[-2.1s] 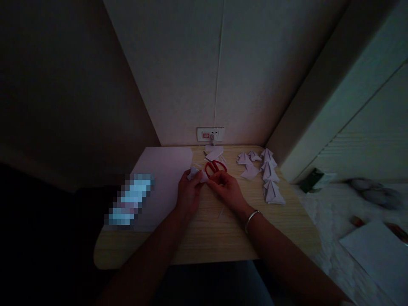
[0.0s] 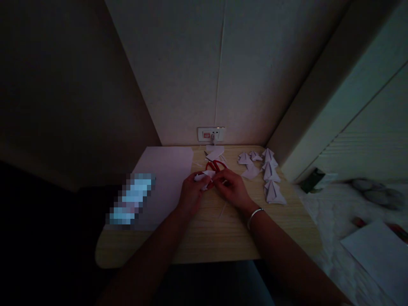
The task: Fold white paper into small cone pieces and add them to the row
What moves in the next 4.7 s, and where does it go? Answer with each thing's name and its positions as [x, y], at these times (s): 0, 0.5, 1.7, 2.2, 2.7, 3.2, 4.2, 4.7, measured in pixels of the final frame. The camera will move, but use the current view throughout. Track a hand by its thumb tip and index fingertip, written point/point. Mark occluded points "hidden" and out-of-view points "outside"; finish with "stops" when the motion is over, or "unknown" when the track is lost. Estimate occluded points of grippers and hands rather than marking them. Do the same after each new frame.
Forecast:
small folded white paper cone: [205, 176] [205, 176] [211, 170] [210, 170] [210, 169] [209, 170] [254, 188] [258, 195]
left hand: [211, 177]/[205, 173] [211, 177]/[205, 174] [208, 175]/[202, 167] [207, 175]/[201, 169] [209, 176]/[203, 168] [187, 165]/[205, 165] stops
right hand: [216, 182]/[213, 182] [213, 180]/[215, 182] [223, 168]/[221, 170] [213, 179]/[216, 171] [216, 178]/[216, 172] [216, 178]/[216, 172] [260, 196]/[262, 191] [270, 192]/[271, 187]

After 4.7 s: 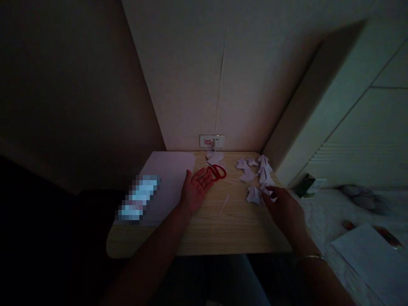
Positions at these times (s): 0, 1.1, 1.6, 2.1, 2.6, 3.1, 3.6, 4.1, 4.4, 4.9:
smartphone with lit screen: [140, 199] [140, 199] [137, 197] [136, 196] [133, 197] [132, 196] [131, 195] [140, 194] [144, 193] [144, 194]
white paper sheet: [167, 185] [167, 185] [167, 185] [167, 185] [167, 186] [166, 185] [172, 184] [186, 186] [184, 210] [187, 237]
left hand: [191, 169]/[206, 169] [147, 210]/[113, 198] [142, 206]/[114, 197] [142, 205]/[117, 199] [136, 206]/[114, 206] [136, 206]/[113, 206] [135, 205]/[110, 206] [144, 204]/[124, 202] [149, 205]/[132, 202] [146, 211]/[141, 202]
right hand: [264, 194]/[266, 190] [178, 204]/[181, 176] [179, 201]/[181, 184] [182, 221]/[179, 208] [183, 219]/[177, 214] [188, 214]/[178, 208] [194, 205]/[195, 205] [220, 211]/[220, 213] [222, 252]/[225, 255] [236, 295]/[226, 294]

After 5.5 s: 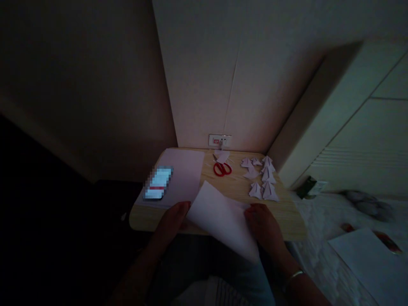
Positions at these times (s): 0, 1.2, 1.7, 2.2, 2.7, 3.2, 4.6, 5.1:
white paper sheet: [223, 218] [215, 158] [216, 169] [216, 171] [216, 171] [214, 168] [213, 185] [219, 186]
left hand: [186, 202]/[192, 204] [195, 164]/[190, 148] [199, 166]/[195, 152] [198, 162]/[194, 156] [197, 162]/[195, 157] [193, 162]/[190, 159] [207, 167]/[205, 161] [195, 158]/[198, 154]
right hand: [249, 212]/[246, 214] [237, 159]/[236, 158] [235, 165]/[236, 166] [234, 166]/[234, 167] [233, 165]/[235, 167] [239, 161]/[244, 157] [221, 173]/[219, 166] unknown

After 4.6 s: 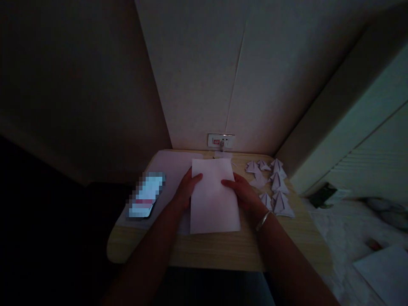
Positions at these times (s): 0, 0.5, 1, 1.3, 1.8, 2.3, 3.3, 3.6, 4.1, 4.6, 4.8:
white paper sheet: [214, 196] [220, 197] [232, 209] [245, 246] [245, 231] [231, 237] [228, 247] [227, 246] [224, 247] [218, 251] [219, 251]
left hand: [205, 176]/[203, 167] [191, 165]/[195, 158] [195, 178]/[201, 175] [207, 193]/[212, 190] [199, 175]/[208, 172] [203, 177]/[207, 169] [209, 188]/[210, 168] [211, 183]/[210, 169] [216, 184]/[217, 176] [216, 182]/[216, 182] [215, 182]/[215, 181]

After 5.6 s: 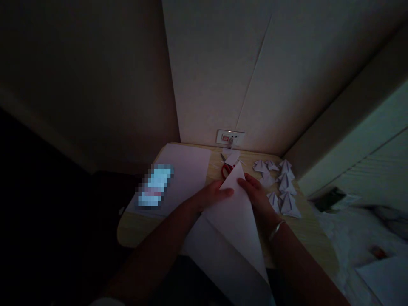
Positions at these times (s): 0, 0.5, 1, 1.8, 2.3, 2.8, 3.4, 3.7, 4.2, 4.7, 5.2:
white paper sheet: [229, 233] [223, 243] [223, 242] [222, 242] [222, 242] [222, 243] [231, 239] [235, 239] [240, 236] [242, 230] [242, 230]
left hand: [235, 190]/[236, 189] [238, 207]/[240, 203] [239, 211]/[238, 203] [237, 210]/[239, 198] [237, 212]/[238, 199] [238, 214]/[238, 200] [238, 213]/[239, 195] [238, 215]/[241, 201] [237, 210]/[237, 210] [235, 208]/[235, 205] [234, 208]/[235, 208]
right hand: [237, 180]/[235, 176] [248, 174]/[243, 173] [248, 175]/[244, 172] [250, 177]/[249, 177] [249, 178]/[249, 178] [250, 178]/[252, 178] [247, 176]/[248, 181] [251, 174]/[253, 179] [258, 171]/[258, 175] stops

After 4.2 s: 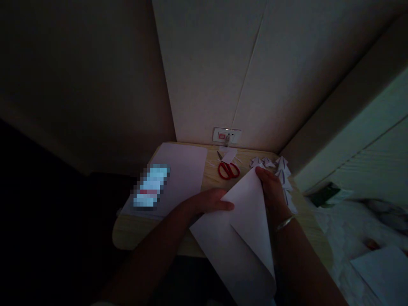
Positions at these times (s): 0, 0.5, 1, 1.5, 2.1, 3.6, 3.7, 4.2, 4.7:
white paper sheet: [239, 235] [241, 228] [241, 229] [235, 232] [236, 224] [217, 181] [217, 177] [220, 173] [220, 171]
left hand: [235, 209]/[236, 208] [233, 207]/[233, 204] [233, 207]/[233, 206] [231, 208]/[233, 209] [229, 201]/[231, 202] [205, 166]/[205, 168] [205, 166]/[205, 167] [204, 169]/[206, 167] [204, 169]/[205, 167]
right hand: [256, 169]/[255, 173] [253, 169]/[252, 175] [254, 169]/[253, 174] [257, 168]/[258, 174] [262, 165]/[255, 168] [244, 183]/[244, 183] [245, 181]/[244, 181] [250, 178]/[249, 180] [247, 180]/[248, 181]

